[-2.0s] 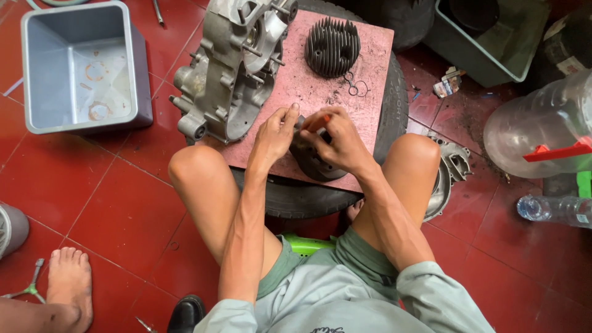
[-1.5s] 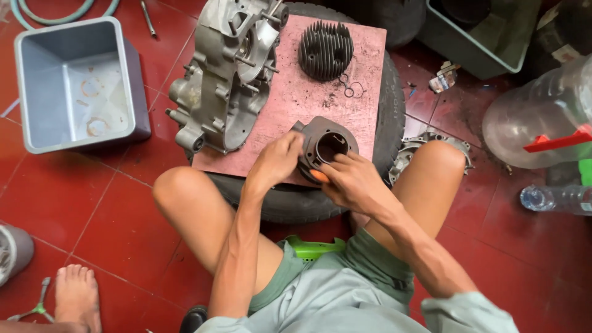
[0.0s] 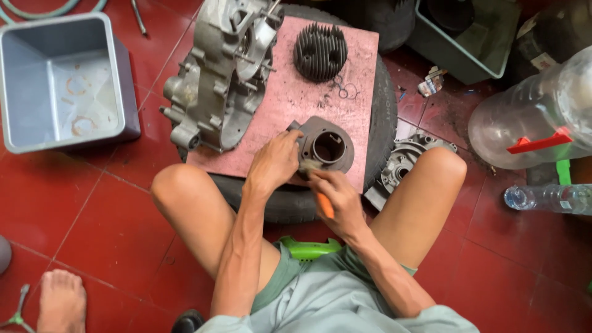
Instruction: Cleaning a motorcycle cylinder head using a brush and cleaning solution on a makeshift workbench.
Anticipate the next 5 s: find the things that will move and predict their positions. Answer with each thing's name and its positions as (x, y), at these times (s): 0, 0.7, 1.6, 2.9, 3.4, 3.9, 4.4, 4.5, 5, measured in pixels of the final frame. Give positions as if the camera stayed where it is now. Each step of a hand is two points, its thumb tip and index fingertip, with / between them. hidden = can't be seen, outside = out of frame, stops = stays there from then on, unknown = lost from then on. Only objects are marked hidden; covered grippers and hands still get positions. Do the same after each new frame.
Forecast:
orange-handled paintbrush: (319, 190) (371, 188) (374, 183) (370, 122) (364, 91) (331, 85) (324, 93) (316, 94) (297, 127)
left hand: (291, 145)/(302, 137) (310, 143)/(317, 137) (317, 144)/(323, 132) (301, 130)/(315, 116) (299, 137)/(306, 122) (291, 147)/(284, 145) (280, 147)/(280, 148) (279, 147)/(280, 149) (263, 132)/(267, 136)
right hand: (312, 183)/(309, 183) (365, 179)/(362, 184) (355, 171)/(358, 178) (351, 131)/(360, 131) (350, 96)/(350, 90) (319, 91)/(322, 87) (307, 96)/(312, 94) (302, 103)/(308, 97) (289, 138)/(294, 136)

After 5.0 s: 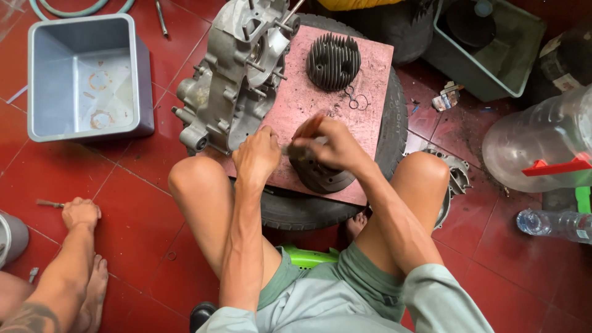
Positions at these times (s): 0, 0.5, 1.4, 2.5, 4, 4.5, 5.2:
orange-handled paintbrush: (304, 135) (323, 96) (313, 104) (307, 135) (306, 155) (311, 151) (327, 119)
left hand: (270, 138)/(275, 142) (275, 138)/(280, 134) (291, 157)/(292, 156) (278, 164)/(280, 165) (266, 141)/(283, 124) (270, 140)/(288, 126) (280, 146)/(292, 129)
right hand: (295, 146)/(301, 144) (313, 103)/(317, 97) (304, 109)/(310, 105) (305, 139)/(306, 140) (298, 172)/(304, 165) (299, 170)/(307, 164) (310, 123)/(321, 118)

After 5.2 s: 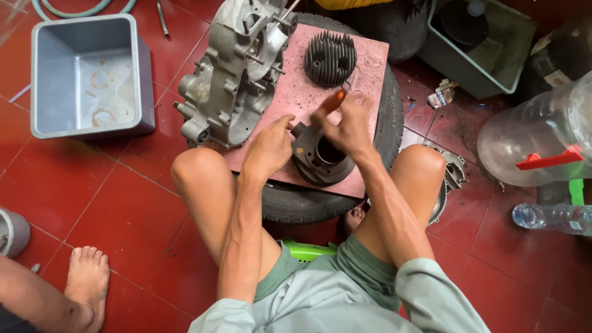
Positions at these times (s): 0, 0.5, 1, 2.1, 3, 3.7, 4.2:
orange-handled paintbrush: (327, 109) (345, 99) (345, 100) (369, 120) (374, 126) (375, 165) (368, 179)
left hand: (281, 135)/(293, 119) (293, 144)/(298, 138) (305, 152)/(310, 141) (328, 146)/(329, 127) (328, 144)/(334, 127) (334, 164)/(329, 158) (325, 145)/(325, 143)
right hand: (311, 113)/(321, 108) (332, 101)/(338, 98) (332, 105)/(336, 100) (356, 130)/(364, 130) (363, 134)/(367, 132) (360, 160)/(367, 164) (357, 171)/(358, 176)

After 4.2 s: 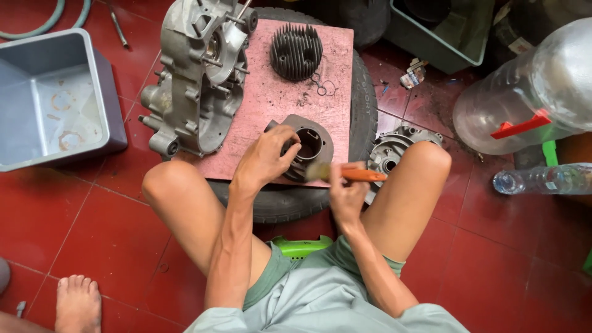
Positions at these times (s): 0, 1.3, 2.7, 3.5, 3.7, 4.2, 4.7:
orange-handled paintbrush: (345, 173) (347, 176) (344, 92) (284, 91) (276, 117) (277, 124) (289, 159)
left hand: (297, 144)/(298, 142) (297, 143)/(296, 131) (288, 140)/(292, 144) (265, 142)/(273, 140) (258, 139)/(267, 135) (250, 127)/(262, 117) (255, 133)/(264, 125)
right hand: (333, 166)/(335, 171) (336, 169)/(335, 171) (328, 95)/(333, 91) (276, 119)/(271, 109) (276, 130)/(276, 133) (270, 142)/(281, 140) (283, 154)/(286, 155)

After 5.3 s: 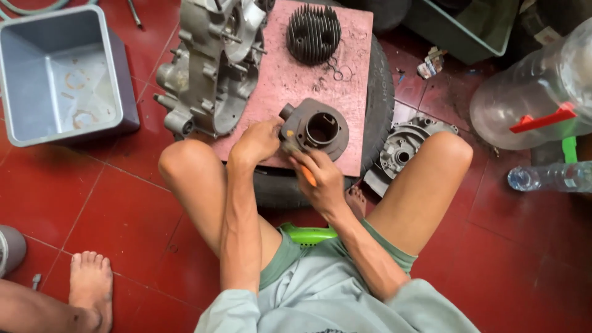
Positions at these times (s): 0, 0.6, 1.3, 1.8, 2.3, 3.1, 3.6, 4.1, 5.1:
orange-handled paintbrush: (301, 165) (382, 173) (369, 119) (350, 97) (361, 89) (315, 113) (345, 114) (329, 129) (332, 137)
left hand: (276, 135)/(282, 127) (288, 127)/(285, 113) (309, 124)/(309, 120) (305, 120)/(306, 124) (298, 115)/(303, 112) (281, 83)/(299, 106) (299, 102)/(304, 113) (309, 108)/(311, 113) (315, 114)/(321, 123)
right hand: (294, 158)/(295, 155) (367, 155)/(375, 171) (350, 117)/(359, 119) (337, 108)/(342, 105) (350, 90)/(349, 84) (305, 119)/(310, 119) (330, 126)/(332, 121) (319, 128)/(324, 130) (317, 137)/(325, 142)

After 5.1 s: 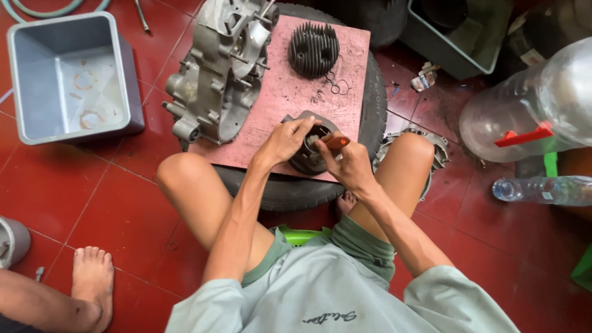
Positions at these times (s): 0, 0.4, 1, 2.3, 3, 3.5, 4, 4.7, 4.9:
orange-handled paintbrush: (329, 142) (333, 141) (333, 135) (342, 130) (338, 113) (325, 111) (316, 116) (320, 120) (314, 134)
left hand: (314, 121)/(319, 129) (312, 130)/(320, 122) (314, 123)/(319, 110) (310, 117)/(318, 113) (323, 134)/(322, 126) (325, 141)/(319, 120) (303, 149)/(318, 127) (311, 139)/(318, 123) (307, 139)/(321, 122)
right hand: (315, 142)/(323, 147) (321, 142)/(327, 145) (320, 134)/(323, 129) (329, 131)/(332, 128) (337, 105)/(343, 107) (327, 103)/(337, 107) (317, 123)/(309, 115) (314, 124)/(322, 121) (301, 133)/(311, 138)

